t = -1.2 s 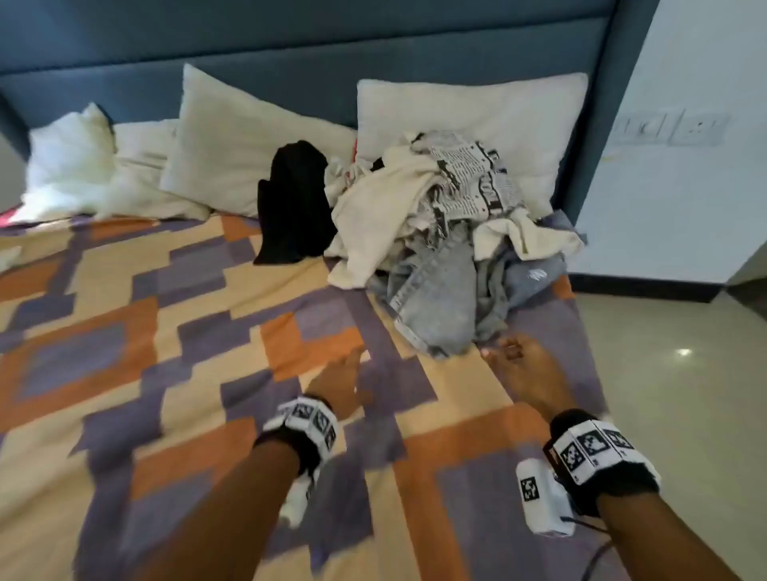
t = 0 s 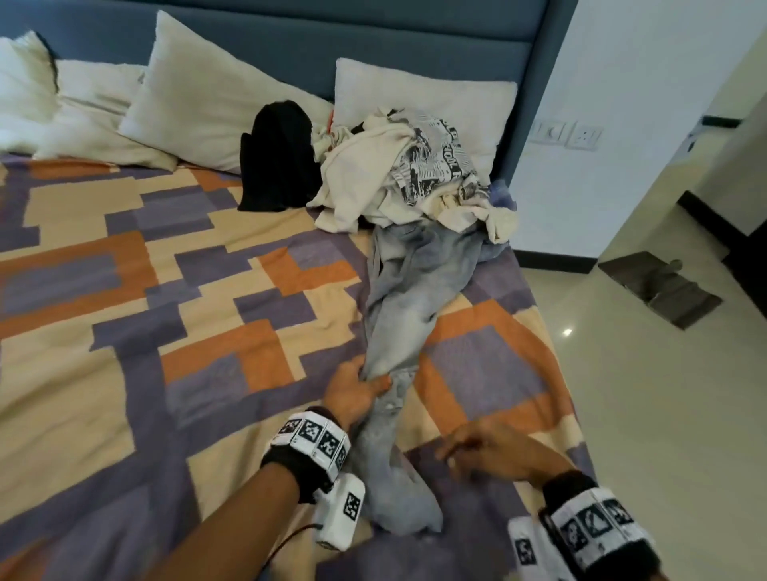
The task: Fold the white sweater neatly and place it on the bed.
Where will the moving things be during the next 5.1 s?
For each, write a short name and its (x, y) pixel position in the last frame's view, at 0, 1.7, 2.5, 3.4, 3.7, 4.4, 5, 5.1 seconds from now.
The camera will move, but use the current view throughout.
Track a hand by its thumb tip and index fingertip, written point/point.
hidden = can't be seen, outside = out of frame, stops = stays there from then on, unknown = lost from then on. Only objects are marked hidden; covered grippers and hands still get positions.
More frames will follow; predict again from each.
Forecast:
cream knit trousers: (470, 216) (443, 344) (392, 384) (422, 405) (404, 383) (445, 399) (426, 377) (433, 378)
grey jeans: (401, 335) (333, 556) stops
left hand: (400, 378)/(388, 369) (460, 309)/(461, 309) (375, 385)/(378, 381) (441, 434)/(452, 414) (262, 394)/(273, 409) (642, 537)/(648, 434) (363, 326)/(371, 260) (358, 352)/(360, 274)
right hand: (456, 459)/(438, 459) (483, 376)/(470, 378) (412, 410)/(452, 393) (512, 407)/(489, 410) (597, 413)/(578, 401) unknown

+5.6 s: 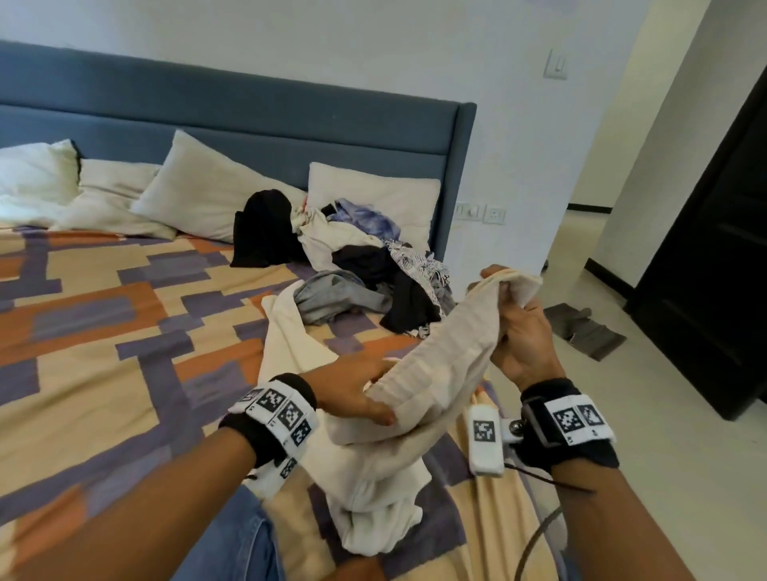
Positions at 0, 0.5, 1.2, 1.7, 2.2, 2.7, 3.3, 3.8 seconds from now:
cream knit trousers: (389, 419) (371, 437) (371, 419) (347, 427) (324, 376) (320, 380) (337, 379) (324, 379)
left hand: (402, 425)/(410, 381) (268, 368)/(302, 337) (291, 370)/(278, 344) (327, 359)/(338, 347) (257, 216)/(294, 221) (283, 205)/(288, 203) (308, 246)/(266, 202) (346, 241)/(334, 217)
right hand: (496, 284)/(487, 275) (474, 419)/(467, 414) (471, 370)/(471, 367) (421, 400)/(416, 392) (345, 324)/(346, 290) (337, 353)/(346, 341) (429, 223)/(442, 218) (336, 335)/(328, 315)

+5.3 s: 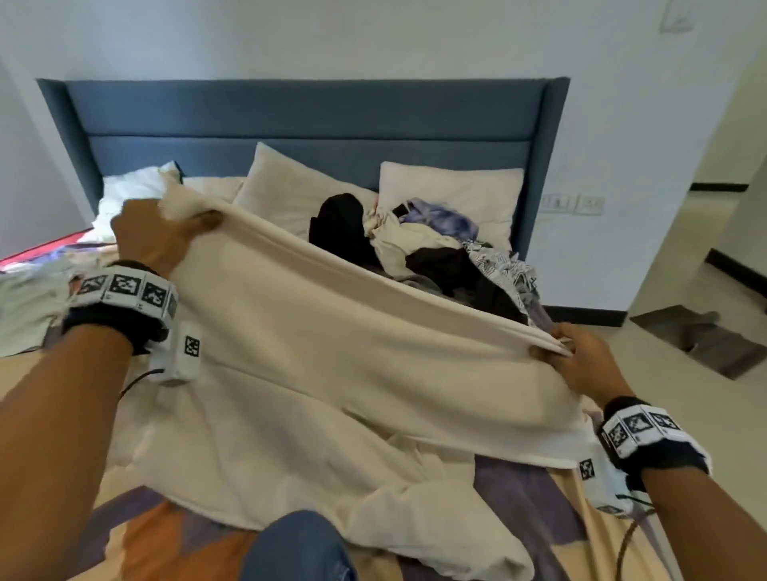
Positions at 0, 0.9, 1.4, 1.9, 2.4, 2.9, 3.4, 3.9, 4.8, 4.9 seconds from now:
cream knit trousers: (342, 383) (356, 407) (382, 401) (372, 410) (367, 402) (388, 391) (370, 412) (367, 428) (380, 436) (400, 440)
left hand: (231, 207)/(187, 228) (336, 338)/(330, 333) (409, 389)/(387, 364) (410, 391)/(385, 363) (431, 426)/(409, 396) (435, 446)/(415, 395) (428, 434)/(404, 400) (393, 470)/(393, 465) (491, 529)/(478, 501) (516, 495)/(485, 448)
right hand: (531, 356)/(543, 346) (476, 351)/(490, 354) (533, 328)/(552, 333) (586, 443)/(575, 458) (535, 368)/(534, 386) (634, 354)/(634, 337) (587, 466)/(581, 454) (448, 505)/(471, 531) (660, 531)/(630, 528) (716, 521)/(672, 491)

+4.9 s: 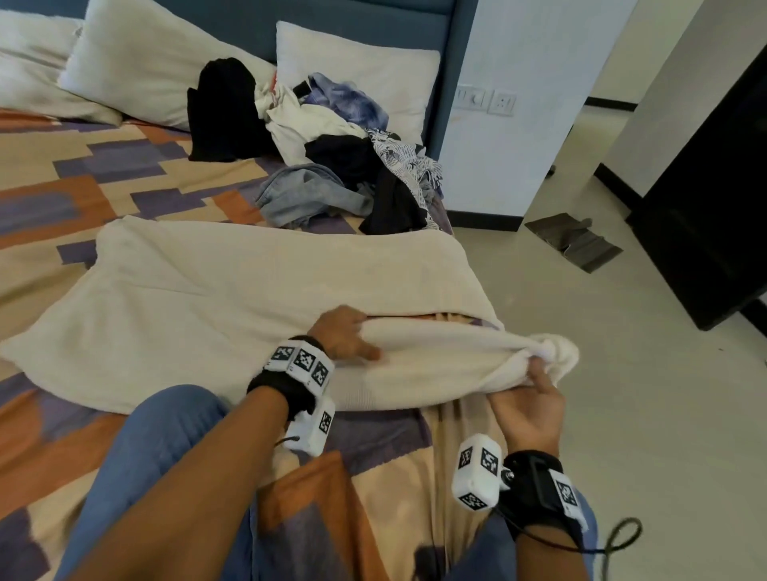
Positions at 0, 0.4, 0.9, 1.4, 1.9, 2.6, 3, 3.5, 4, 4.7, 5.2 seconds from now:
cream knit trousers: (276, 317) (284, 312) (293, 317) (290, 318) (292, 319) (284, 315) (293, 314) (286, 316) (293, 309) (273, 305) (288, 304)
left hand: (382, 355)/(362, 322) (380, 285)/(371, 265) (404, 405)/(420, 354) (402, 411)/(423, 366) (402, 435)/(420, 382) (357, 403)/(365, 343) (356, 403)/(367, 342) (357, 371)/(354, 353) (132, 245)/(114, 245) (115, 249)/(78, 233) (144, 218)/(149, 216)
right hand: (523, 352)/(503, 339) (536, 394)/(525, 404) (527, 379)/(518, 385) (527, 394)/(516, 405) (558, 405)/(569, 417) (449, 357)/(456, 346) (517, 310)/(518, 294) (425, 374)/(430, 333) (346, 263)/(353, 256) (339, 237)/(349, 232) (351, 243)/(361, 241)

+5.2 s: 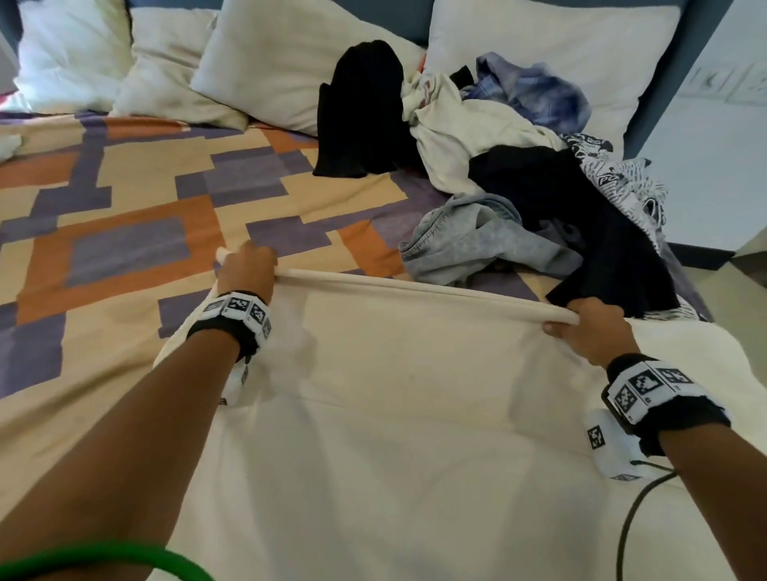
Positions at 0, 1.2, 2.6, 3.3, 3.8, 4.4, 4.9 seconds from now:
cream knit trousers: (437, 419) outside (445, 549) outside (474, 566) (431, 372) (479, 505)
left hand: (259, 268)/(265, 264) (58, 574)/(77, 541) (147, 491)/(126, 502) (88, 519)/(107, 546) (174, 452)/(169, 455) (148, 276)/(129, 269) (274, 375)/(197, 374)
right hand: (541, 326)/(559, 327) outside (724, 484)/(719, 436) outside outside (700, 483)/(659, 438) outside

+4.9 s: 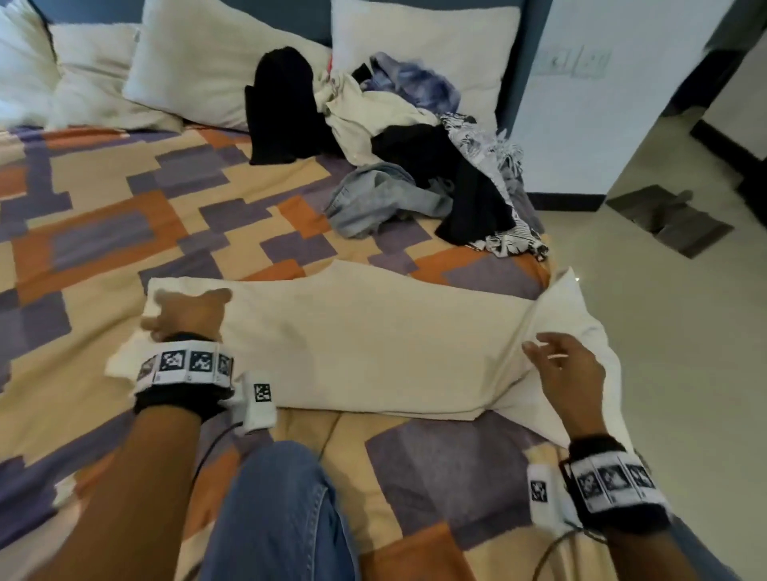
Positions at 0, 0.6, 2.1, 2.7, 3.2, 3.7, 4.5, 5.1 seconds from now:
cream knit trousers: (378, 345) (389, 346) (398, 337) (400, 337) (374, 344) (371, 346) (360, 348) (363, 350)
left hand: (238, 295)/(182, 308) (502, 431)/(491, 364) (584, 240)/(577, 252) (618, 335)/(618, 319) (545, 432)/(562, 412) (312, 357)/(294, 359) (171, 359)/(162, 373) (144, 333)/(137, 341)
right hand: (523, 343)/(534, 341) (634, 434)/(646, 433) (703, 401)/(706, 412) (703, 256)/(699, 260) (645, 404)/(637, 416) (662, 430)/(680, 430) (425, 401)/(423, 400) (424, 446)/(418, 425)

